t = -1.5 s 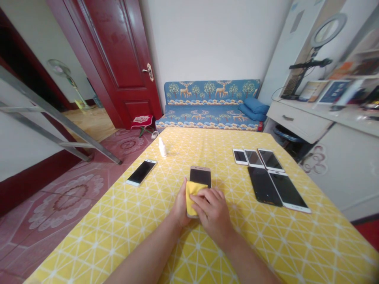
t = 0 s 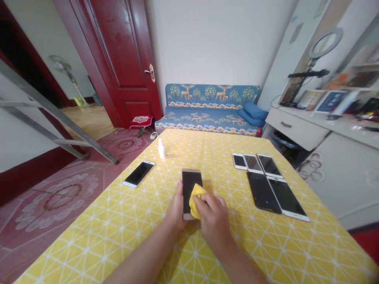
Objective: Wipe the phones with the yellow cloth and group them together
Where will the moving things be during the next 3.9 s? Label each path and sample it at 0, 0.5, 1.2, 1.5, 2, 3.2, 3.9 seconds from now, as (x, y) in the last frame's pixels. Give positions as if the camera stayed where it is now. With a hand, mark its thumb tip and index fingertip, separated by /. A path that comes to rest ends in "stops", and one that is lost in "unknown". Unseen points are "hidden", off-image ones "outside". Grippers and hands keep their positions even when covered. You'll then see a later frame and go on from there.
gold smartphone: (192, 193) (206, 213) (187, 189) (188, 189) hidden (194, 212) (178, 194)
yellow cloth: (197, 200) (219, 183) (186, 208) (209, 194) (195, 209) (216, 192) (193, 206)
left hand: (183, 179)/(201, 189) (205, 193)/(218, 200) (178, 179)/(193, 187) (181, 178)/(193, 183) unknown
right hand: (201, 204)/(193, 197) (223, 189)/(217, 178) (190, 214)/(181, 206) (212, 199)/(205, 190) (205, 214)/(195, 204) (222, 193)/(214, 184) (200, 207)/(193, 201)

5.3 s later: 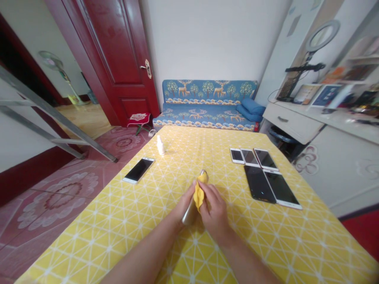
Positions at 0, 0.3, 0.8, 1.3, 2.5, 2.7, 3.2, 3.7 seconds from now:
gold smartphone: (194, 199) (177, 180) (195, 181) (234, 173) (240, 177) stops
yellow cloth: (199, 192) (184, 229) (198, 227) (198, 227) (198, 227) (198, 227) (198, 231) (224, 184)
white smartphone: (139, 170) (139, 170) (139, 170) (139, 170) (140, 169) (140, 168) (157, 168) (193, 179)
left hand: (196, 179)/(206, 190) (174, 168)/(180, 171) (190, 178)/(185, 165) (228, 169)/(227, 156) (156, 165)/(148, 157) (147, 171)/(138, 162) (166, 167)/(159, 162) (185, 170)/(198, 170)
right hand: (204, 198)/(197, 184) (190, 215)/(184, 220) (222, 184)/(217, 186) (202, 194)/(198, 195) (203, 194)/(197, 193) (201, 192)/(198, 195) (192, 217)/(198, 215) (229, 178)/(225, 185)

